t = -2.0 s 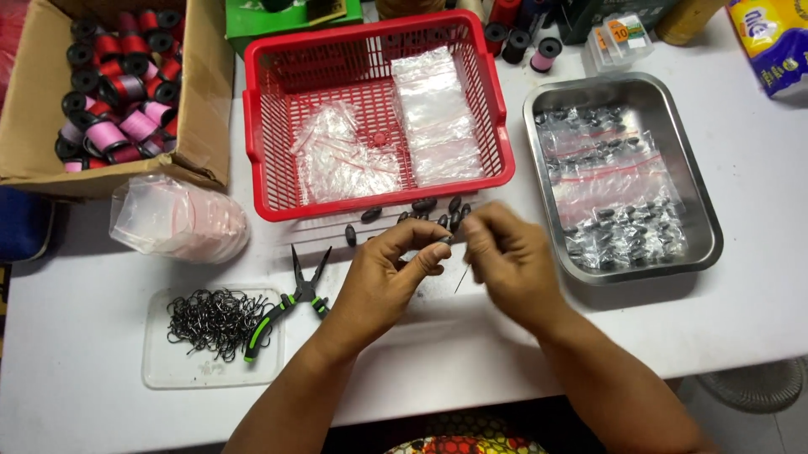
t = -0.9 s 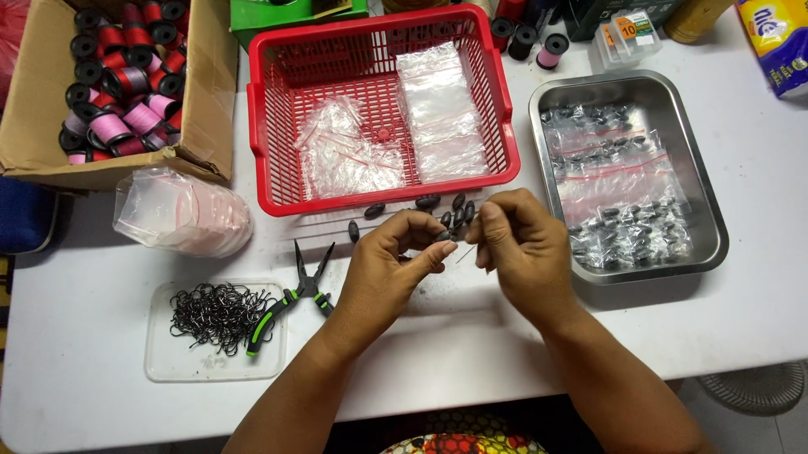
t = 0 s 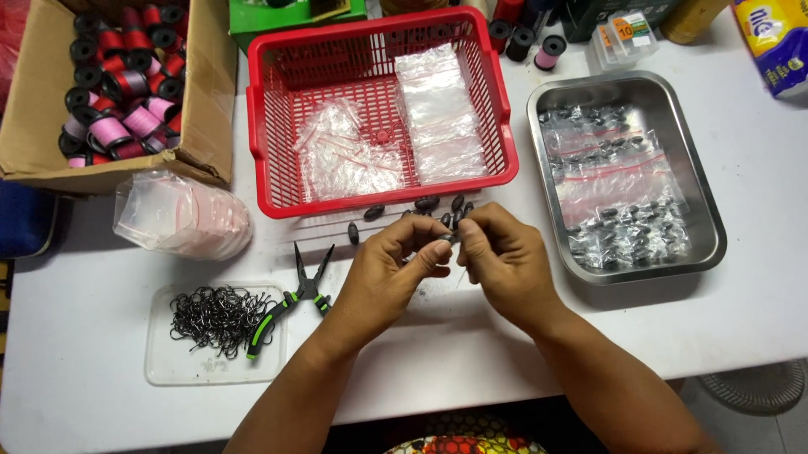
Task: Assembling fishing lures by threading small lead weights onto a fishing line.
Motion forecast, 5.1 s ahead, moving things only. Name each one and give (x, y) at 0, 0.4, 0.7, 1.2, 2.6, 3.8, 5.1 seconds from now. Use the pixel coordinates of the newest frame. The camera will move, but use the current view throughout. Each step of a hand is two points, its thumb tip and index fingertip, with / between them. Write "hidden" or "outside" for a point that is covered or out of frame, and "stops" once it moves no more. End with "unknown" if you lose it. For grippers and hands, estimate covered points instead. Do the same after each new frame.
thin bent metal wire: (463, 272) (467, 275) (466, 275) (540, 191) (490, 214) (478, 222) (469, 230)
right hand: (463, 221)/(456, 242) (471, 219)/(461, 239) (471, 219)/(460, 237) (599, 160)/(582, 183) (517, 200)/(504, 214) (494, 209)/(481, 226) (498, 230)/(482, 228)

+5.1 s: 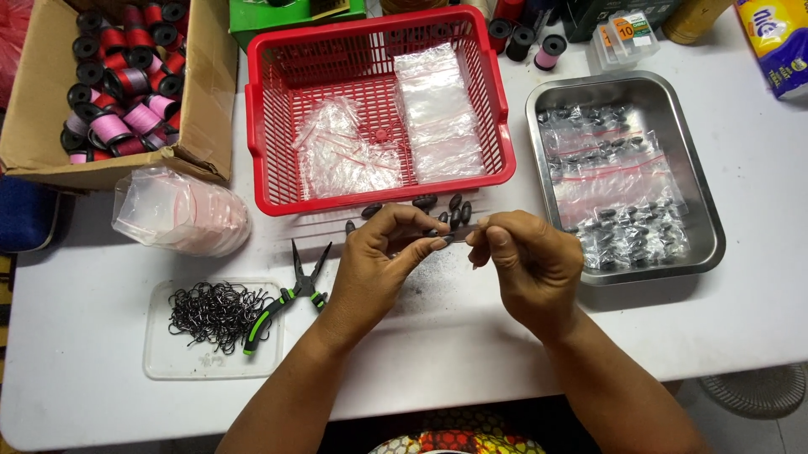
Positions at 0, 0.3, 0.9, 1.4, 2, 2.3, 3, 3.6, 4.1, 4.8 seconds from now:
thin bent metal wire: (465, 228) (464, 229) (457, 236) (467, 228) (458, 267) (451, 245) (463, 279) (464, 272) (460, 277) (520, 208)
left hand: (444, 238)/(437, 224) (446, 239)/(437, 225) (450, 245)/(441, 231) (450, 245)/(444, 232) (447, 244)/(443, 231) (453, 244)/(448, 233) (450, 242)/(456, 238) (457, 253)/(456, 235) (452, 249)/(445, 237) (448, 246)/(458, 237)
right hand: (493, 228)/(478, 227) (490, 228)/(475, 227) (466, 225)/(454, 241) (486, 218)/(476, 241) (467, 227)/(458, 248) (456, 235)/(447, 251) (466, 228)/(455, 252) (464, 222)/(455, 242) (460, 225)/(449, 246) (568, 181)/(547, 201)

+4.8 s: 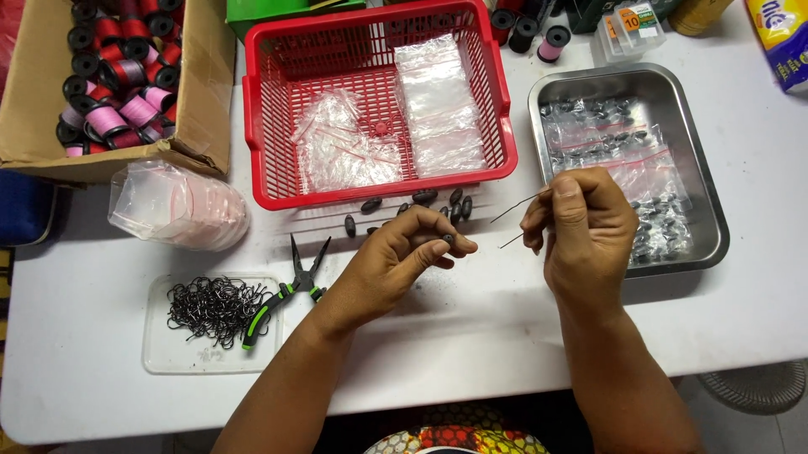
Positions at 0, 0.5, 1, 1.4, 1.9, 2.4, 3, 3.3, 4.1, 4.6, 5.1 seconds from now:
dark oval lead sinker: (448, 240) (434, 225) (443, 231) (445, 226) (444, 231) stops
thin bent metal wire: (520, 204) (506, 205) (486, 212) (485, 211) (483, 214) (480, 216) (466, 256) (455, 270) (469, 269) (464, 262) (463, 265)
left hand: (447, 243)/(457, 233) (430, 228)/(438, 215) (450, 240)/(445, 220) (440, 230)/(452, 214) (454, 240)/(449, 224) (454, 241)/(449, 225) (450, 239)/(448, 227) (449, 237)/(447, 225) (447, 233)/(455, 228) (448, 239)/(446, 225) (450, 239)/(446, 226)
right hand: (569, 176)/(548, 197) (540, 183)/(523, 202) (504, 201)/(495, 212) (512, 201)/(500, 210) (506, 205)/(494, 213) (503, 206)/(489, 214) (479, 206)/(465, 230) (452, 217)/(443, 240) (470, 206)/(460, 231) stops

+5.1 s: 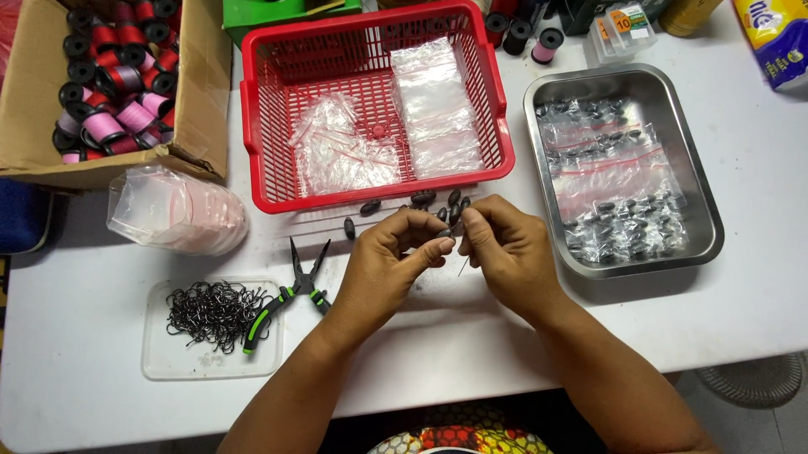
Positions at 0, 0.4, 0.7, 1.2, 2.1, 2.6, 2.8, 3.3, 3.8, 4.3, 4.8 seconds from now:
thin bent metal wire: (465, 264) (458, 268) (461, 265) (459, 262) (462, 268) (454, 277) (458, 272) (462, 266) (460, 270) (464, 268) (454, 278)

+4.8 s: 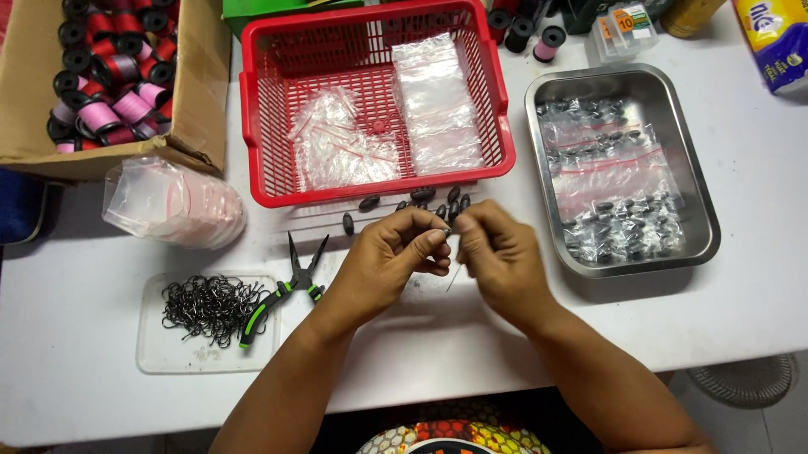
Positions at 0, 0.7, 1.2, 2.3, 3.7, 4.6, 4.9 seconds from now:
thin bent metal wire: (454, 275) (465, 265) (465, 268) (461, 274) (477, 261) (473, 260) (466, 269)
right hand: (463, 217)/(453, 237) (475, 208)/(462, 229) (476, 212)/(464, 232) (463, 220)/(453, 237) (484, 209)/(471, 229) (481, 209)/(468, 227) (471, 215)/(459, 233)

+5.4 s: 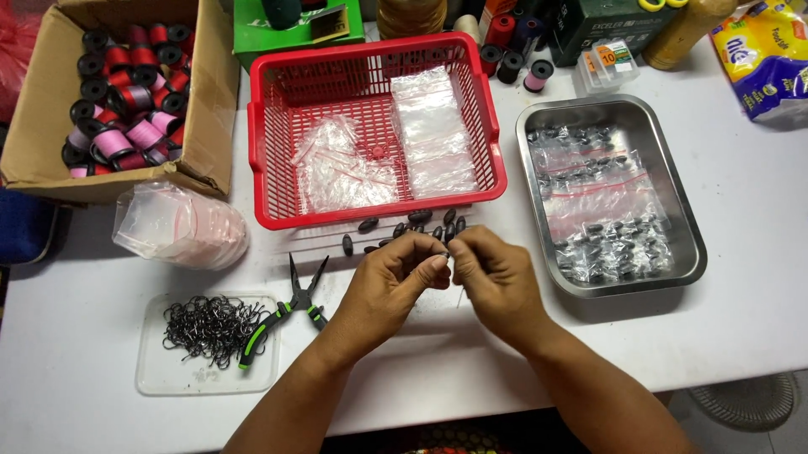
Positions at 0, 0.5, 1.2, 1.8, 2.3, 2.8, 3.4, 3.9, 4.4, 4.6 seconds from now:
dark oval lead sinker: (444, 256) (424, 242) (429, 241) (422, 249) (426, 280) (449, 244) (438, 237) (414, 220) (422, 236) (421, 239)
thin bent metal wire: (461, 294) (556, 196) (545, 192) (551, 183) (530, 176) (519, 203) (525, 221) (516, 211) (504, 168) hidden
left hand: (445, 254)/(452, 255) (423, 242)/(437, 230) (427, 245)/(430, 233) (422, 258)/(414, 239) (431, 287)/(421, 282) (451, 255)/(449, 237) (435, 249)/(434, 227) (414, 234)/(409, 215) (430, 249)/(418, 222) (432, 251)/(413, 224)
right hand: (454, 240)/(447, 262) (608, 173)/(588, 192) (594, 173)/(583, 184) (586, 177)/(577, 171) (546, 177)/(542, 172) (538, 200)/(533, 194) (541, 227)/(543, 206) (533, 215)/(534, 200) (512, 170)/(511, 164) (498, 170)/(492, 168)

